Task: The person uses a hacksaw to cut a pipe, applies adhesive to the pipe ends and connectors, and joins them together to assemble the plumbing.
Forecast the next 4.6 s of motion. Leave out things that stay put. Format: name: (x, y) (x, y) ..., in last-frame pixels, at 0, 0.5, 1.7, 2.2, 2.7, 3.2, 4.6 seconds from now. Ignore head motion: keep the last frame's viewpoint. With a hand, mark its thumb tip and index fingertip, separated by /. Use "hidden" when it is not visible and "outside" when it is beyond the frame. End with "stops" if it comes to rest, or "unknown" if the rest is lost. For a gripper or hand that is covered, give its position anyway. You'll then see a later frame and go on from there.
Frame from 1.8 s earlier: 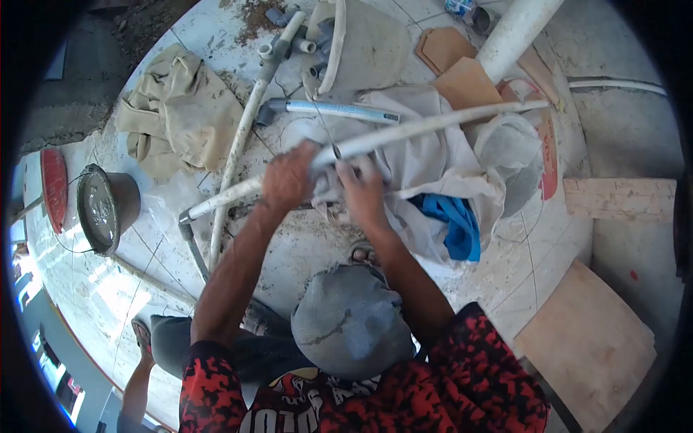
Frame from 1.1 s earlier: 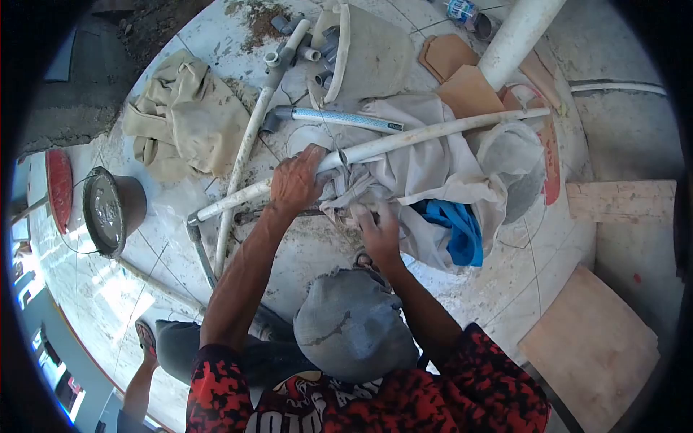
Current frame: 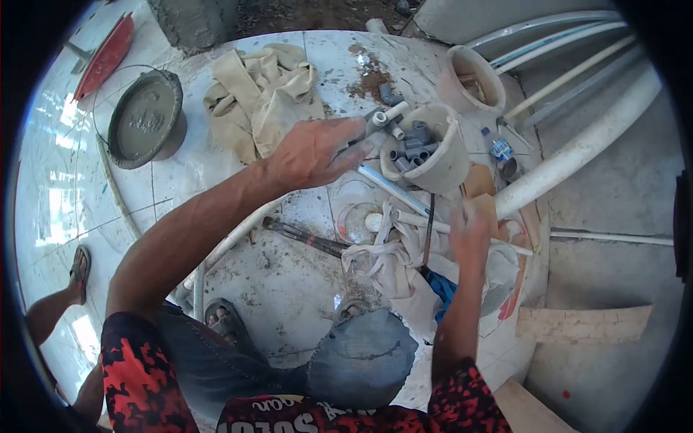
white PVC pipe assembly with grey elbow and blue-striped leg: hidden hidden (317, 169) (324, 186) (198, 212) (328, 220) (236, 248)
grey PVC elbow connector: hidden hidden (419, 219) (380, 177) (370, 198) (368, 211) (348, 295)
left hand: (365, 155)/(358, 139) (323, 118)/(314, 115) (336, 188)/(340, 166) (333, 204)/(345, 178) (334, 217)/(345, 187) (338, 234)/(343, 191) (322, 280)/(313, 266)
right hand: (453, 208)/(455, 206) (438, 204)/(436, 201) (425, 221)/(421, 206) (372, 184)/(383, 165) (356, 218)/(371, 185) (343, 218)/(360, 206) (332, 308)/(338, 294)

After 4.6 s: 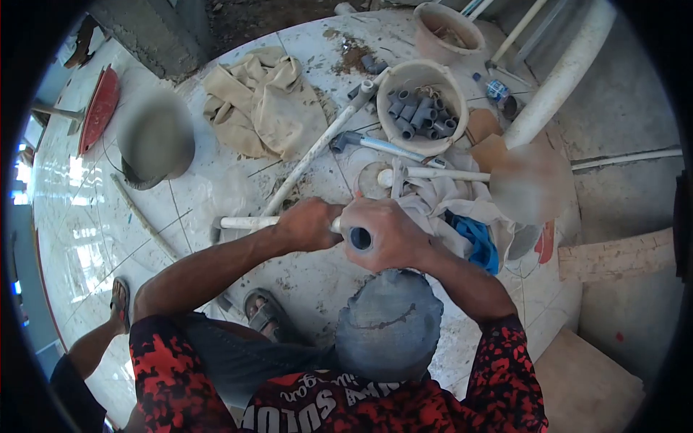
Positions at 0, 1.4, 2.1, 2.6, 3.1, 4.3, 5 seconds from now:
white PVC pipe assembly with grey elbow and blue-striped leg: (254, 223) (248, 204) (257, 185) (252, 162) (252, 165) (265, 181) (265, 181)
grey PVC elbow connector: (360, 235) (396, 239) (375, 187) (332, 158) (392, 213) (350, 187) (371, 187)
white adhesive cap with applicator brush: (387, 178) (387, 178) (387, 178) (387, 178) (387, 178) hidden (396, 167)
left hand: (340, 237)/(330, 226) (357, 193)/(362, 166) (307, 115)/(295, 97) (299, 119)/(289, 104) (291, 111)/(289, 98) (338, 159)/(348, 168) (376, 197)/(360, 163)
right hand: (347, 252)/(350, 235) (386, 214)/(384, 210) (357, 146)/(359, 145) (314, 134)/(316, 90) (386, 191)/(380, 171) (366, 183)/(371, 168) (390, 168)/(399, 150)

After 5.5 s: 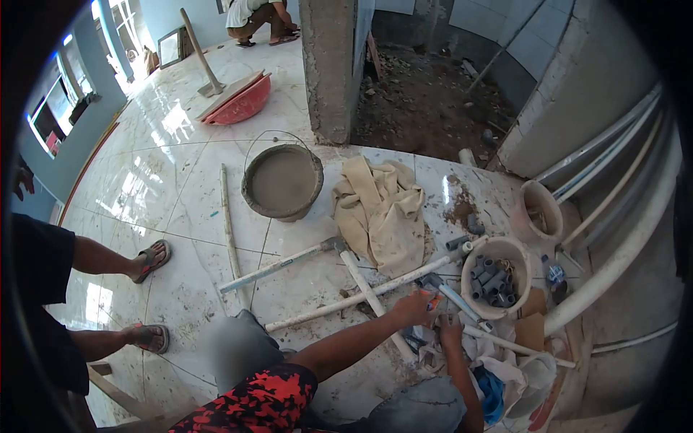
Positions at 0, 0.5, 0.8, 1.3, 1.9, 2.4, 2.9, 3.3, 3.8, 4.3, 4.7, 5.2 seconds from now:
grey PVC elbow connector: (421, 325) (407, 325) (399, 325) (413, 296) (425, 295) (433, 298) (440, 299) (452, 294) (439, 285) (431, 277) (432, 279) (437, 272)
adhesive can with orange label: (435, 309) (428, 319) (423, 316) (429, 320) (429, 320) (429, 320) (429, 320) (429, 320) (429, 320) (428, 317) (436, 326) (439, 322)
white adhesive cap with applicator brush: (448, 319) (436, 321) (438, 316) (460, 329) (471, 336) (474, 334) (466, 329) (475, 333) (457, 330) (439, 320) (447, 337) (471, 335)
left hand: (435, 318)/(433, 293) (424, 313)/(421, 300) (420, 307)/(415, 298) (422, 277)/(423, 286) (436, 280)/(446, 284) (445, 283)/(454, 286) (454, 283)/(459, 287) (454, 290)/(461, 276) (434, 291)/(443, 275) (428, 285)/(429, 268) (424, 283)/(430, 266) (434, 272)/(436, 261)
right hand: (441, 315)/(444, 317) (431, 327)/(438, 311) (435, 331)/(435, 313) (457, 335)/(462, 323) (480, 344)/(479, 334) (470, 345)/(482, 327) (465, 336)/(469, 322) (476, 337)/(479, 328) (456, 338)/(468, 322) (436, 331)/(434, 317) (442, 342)/(453, 328) (468, 335)/(475, 326)

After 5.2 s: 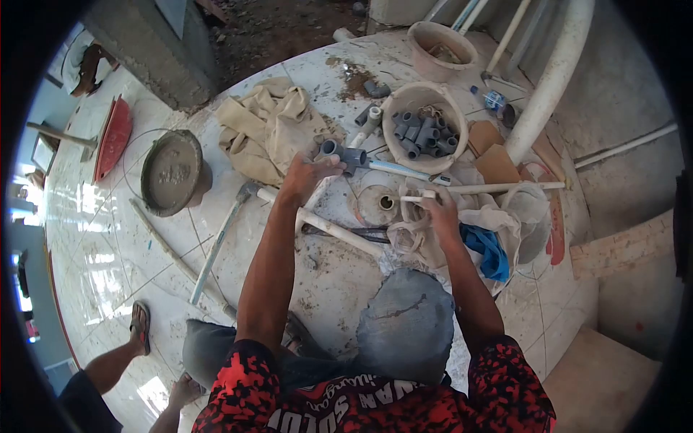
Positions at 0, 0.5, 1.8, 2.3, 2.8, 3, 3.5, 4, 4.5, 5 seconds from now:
grey PVC elbow connector: (341, 155) (366, 157) (379, 156) (383, 154) (376, 159) (373, 160) (369, 154) (369, 162) (356, 161) (356, 158)
white adhesive cap with applicator brush: (427, 198) (425, 175) (418, 184) (414, 188) (414, 186) (428, 178) (437, 184) (417, 181) (404, 198) (396, 203)
left hand: (336, 157)/(335, 145) (363, 163)/(363, 146) (368, 164)/(368, 146) (369, 163)/(373, 143) (362, 160)/(366, 147) (361, 157)/(365, 146) (352, 151)/(360, 148) (358, 159)/(360, 153) (348, 158)/(348, 156) (344, 155)/(345, 151)
right hand: (421, 201)/(424, 188) (423, 183)/(426, 165) (420, 193)/(424, 170) (424, 184)/(411, 175) (418, 199)/(420, 176) (424, 190)/(424, 170) (435, 193)/(443, 171) (417, 191)/(421, 167) (403, 206)/(410, 185) (393, 214)/(399, 193)

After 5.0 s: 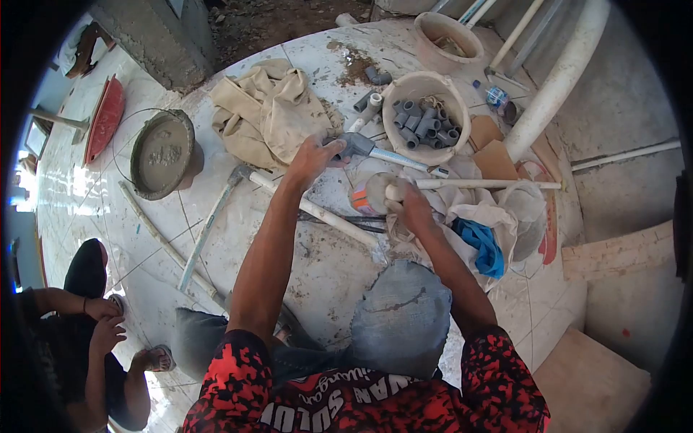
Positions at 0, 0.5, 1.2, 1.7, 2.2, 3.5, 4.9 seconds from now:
grey PVC elbow connector: (355, 144) (357, 146) (367, 151) (372, 149) (377, 148) (373, 151) (351, 155)
white adhesive cap with applicator brush: (393, 193) (388, 188) (409, 166) (407, 174) (406, 175) (412, 179) (422, 200)
left hand: (343, 140)/(344, 137) (345, 142)/(348, 141) (355, 146)/(357, 144) (364, 151)/(363, 141) (364, 148)/(368, 142) (361, 148)/(363, 145) (342, 146)/(354, 150)
right hand: (390, 204)/(397, 183) (386, 197)/(393, 177) (407, 174)/(417, 153) (403, 181)/(416, 166) (414, 172)/(411, 163) (415, 179)/(418, 171) (439, 194)/(427, 190)

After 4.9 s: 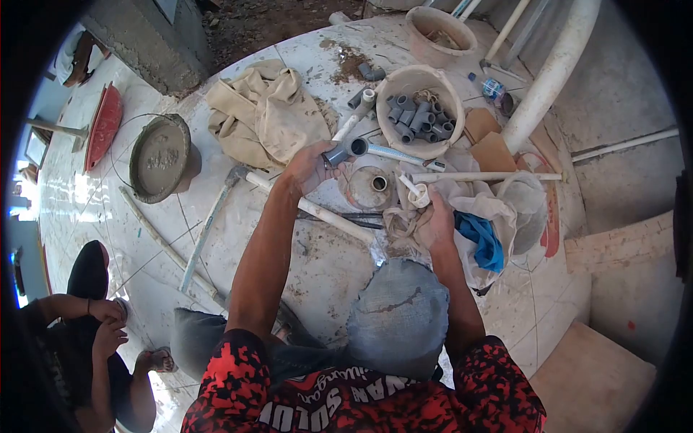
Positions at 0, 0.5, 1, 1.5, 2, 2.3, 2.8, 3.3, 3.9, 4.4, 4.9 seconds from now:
white PVC pipe assembly with grey elbow and blue-striped leg: (264, 185) (264, 185) (264, 185) (264, 185) (264, 185) (264, 185) (277, 193) (272, 198) (260, 197) (254, 194) (242, 190)
grey PVC elbow connector: (343, 152) (345, 151) (329, 156) (335, 161) (326, 155) (329, 157) (346, 194) (345, 186) (336, 162) (328, 148) (300, 125)
white adhesive cap with applicator brush: (417, 194) (419, 188) (421, 192) (380, 183) (377, 176) (381, 177) (430, 205) (397, 210) (386, 195) (393, 180) (401, 179)
left hand: (334, 142)/(346, 146) (335, 143)/(344, 146) (318, 147)/(327, 149) (327, 145)/(338, 156) (325, 148)/(332, 154) (322, 153)/(333, 160) (346, 199)/(331, 195) (349, 194)/(329, 185) (342, 170)/(322, 169) (329, 156)/(313, 157) (300, 129)/(292, 131)
right hand: (433, 187)/(421, 183) (433, 187)/(425, 178) (424, 191)/(423, 182) (381, 190)/(379, 175) (380, 185)/(375, 174) (378, 186)/(377, 168) (430, 210)/(432, 195) (400, 217)/(397, 196) (392, 205)/(382, 178) (399, 196)/(392, 166) (399, 198)/(395, 175)

